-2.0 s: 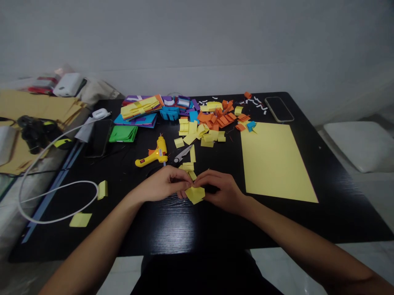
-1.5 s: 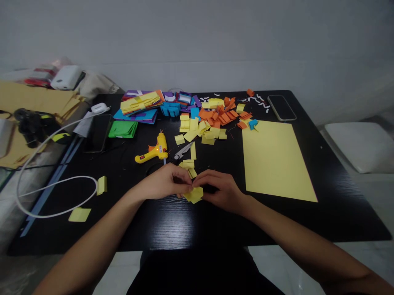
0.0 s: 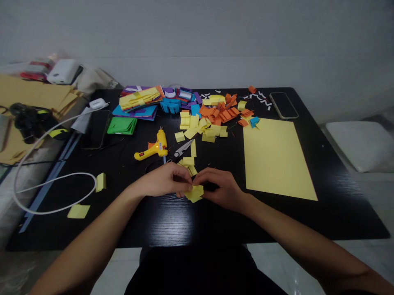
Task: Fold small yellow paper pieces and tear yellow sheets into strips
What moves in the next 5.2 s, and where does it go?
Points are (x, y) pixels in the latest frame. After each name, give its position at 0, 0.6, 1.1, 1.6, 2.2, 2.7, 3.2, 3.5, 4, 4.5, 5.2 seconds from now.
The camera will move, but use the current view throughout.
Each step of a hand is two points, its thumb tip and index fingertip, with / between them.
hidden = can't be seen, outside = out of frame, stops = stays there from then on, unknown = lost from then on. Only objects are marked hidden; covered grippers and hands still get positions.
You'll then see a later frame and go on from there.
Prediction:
small yellow paper piece: (195, 193) (194, 194) (198, 188) (199, 188) (199, 187) (198, 187) (195, 190) (196, 192) (198, 188) (200, 184) (199, 185)
left hand: (193, 190)/(192, 191) (195, 189)/(193, 190) (194, 178)/(197, 181) (197, 178)/(197, 180) (198, 177)/(197, 178) (198, 179)/(194, 173) (195, 185)/(194, 178) (191, 183)/(194, 181) (195, 194)/(196, 191) (192, 186)/(194, 179) (188, 175)/(194, 178)
right hand: (194, 190)/(193, 187) (195, 192)/(193, 186) (198, 182)/(198, 177) (198, 178)/(198, 175) (198, 176)/(198, 174) (199, 179)/(197, 174) (198, 192)/(196, 185) (198, 195)/(198, 193) (199, 193)/(200, 192) (200, 186)/(201, 186) (201, 188)/(200, 187)

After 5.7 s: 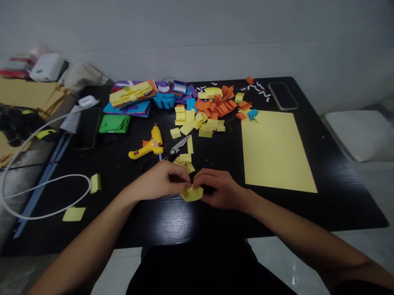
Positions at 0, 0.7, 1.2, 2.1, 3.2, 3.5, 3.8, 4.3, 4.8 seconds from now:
small yellow paper piece: (192, 193) (188, 193) (186, 187) (187, 187) (191, 183) (194, 179) (195, 180) (194, 181) (190, 190)
left hand: (190, 188)/(191, 190) (192, 186)/(191, 184) (190, 177)/(192, 178) (193, 178)/(192, 178) (182, 178)/(195, 173) (189, 179)/(192, 177) (184, 178)/(189, 180) (188, 176)/(191, 178) (188, 185)/(190, 186)
right hand: (195, 192)/(192, 192) (192, 191)/(195, 185) (195, 183)/(195, 182) (194, 185)/(197, 183) (198, 184)/(197, 184) (198, 180)/(197, 181) (199, 180)/(195, 179) (198, 182)/(197, 181) (193, 188)/(190, 189)

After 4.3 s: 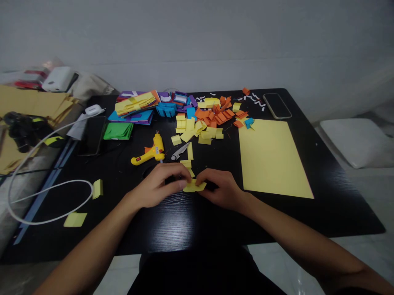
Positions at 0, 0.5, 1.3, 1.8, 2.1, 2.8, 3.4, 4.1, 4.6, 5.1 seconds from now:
small yellow paper piece: (195, 187) (190, 196) (192, 190) (195, 192) (194, 194) (193, 184) (193, 177) (194, 178) (196, 178) (196, 174)
left hand: (188, 182)/(191, 183) (188, 190)/(190, 192) (182, 197)/(188, 192) (185, 191)/(187, 192) (189, 195)/(190, 195) (191, 187)/(190, 187) (193, 178)/(188, 175) (194, 174)/(192, 173) (192, 170)/(192, 175) (196, 179)/(193, 174)
right hand: (198, 187)/(197, 187) (193, 194)/(190, 194) (195, 191)/(195, 190) (196, 195)/(197, 197) (195, 199)/(200, 202) (196, 188)/(198, 186) (194, 183)/(197, 175) (195, 180)/(197, 174) stops

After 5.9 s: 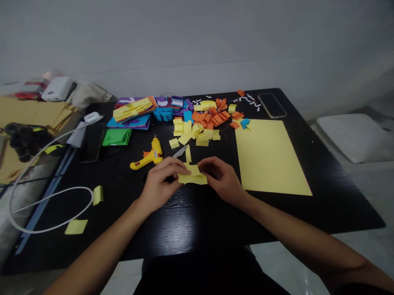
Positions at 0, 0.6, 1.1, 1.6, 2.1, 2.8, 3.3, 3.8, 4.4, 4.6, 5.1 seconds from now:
left hand: (187, 175)/(191, 176) (189, 171)/(189, 167) (194, 174)/(189, 178) (193, 176)/(190, 180) (192, 180)/(193, 175) (191, 176)/(192, 173) (192, 176)/(191, 179) stops
right hand: (197, 174)/(199, 167) (194, 177)/(197, 178) (192, 180)/(198, 180) (193, 180)/(198, 180) (194, 179)/(193, 176) (193, 178)/(192, 176) (193, 181)/(192, 177) (194, 181)/(192, 177) (192, 179)/(190, 178) (193, 179)/(192, 178) (192, 181)/(193, 180)

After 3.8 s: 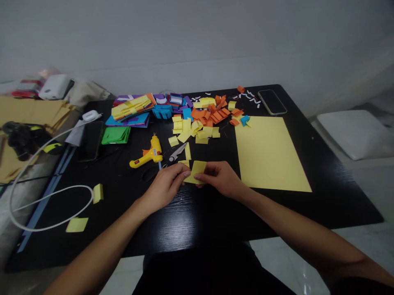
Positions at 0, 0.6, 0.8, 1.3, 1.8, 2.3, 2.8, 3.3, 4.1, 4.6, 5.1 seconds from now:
right hand: (193, 178)/(191, 174) (192, 177)/(190, 176) (192, 176)/(191, 176) (191, 178)/(193, 178) (192, 177)/(195, 177) (194, 171)/(194, 177) (192, 173)/(195, 179) (193, 172)/(194, 177) (192, 174)/(195, 178) (193, 173)/(198, 179) (193, 173)/(194, 176)

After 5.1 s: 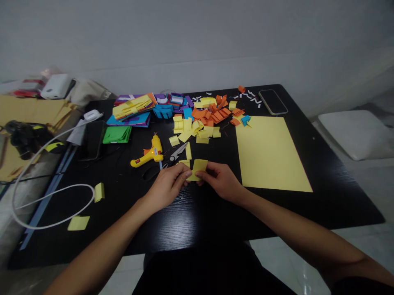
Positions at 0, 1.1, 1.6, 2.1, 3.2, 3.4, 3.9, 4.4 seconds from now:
small yellow paper piece: (198, 170) (193, 168) (194, 168) (195, 167) (189, 172) (188, 172) (187, 173) (188, 176)
left hand: (190, 172)/(190, 180) (190, 169)/(188, 174) (194, 174)/(191, 173) (191, 169)/(193, 173) (196, 173)/(192, 176) (195, 173)/(191, 176) stops

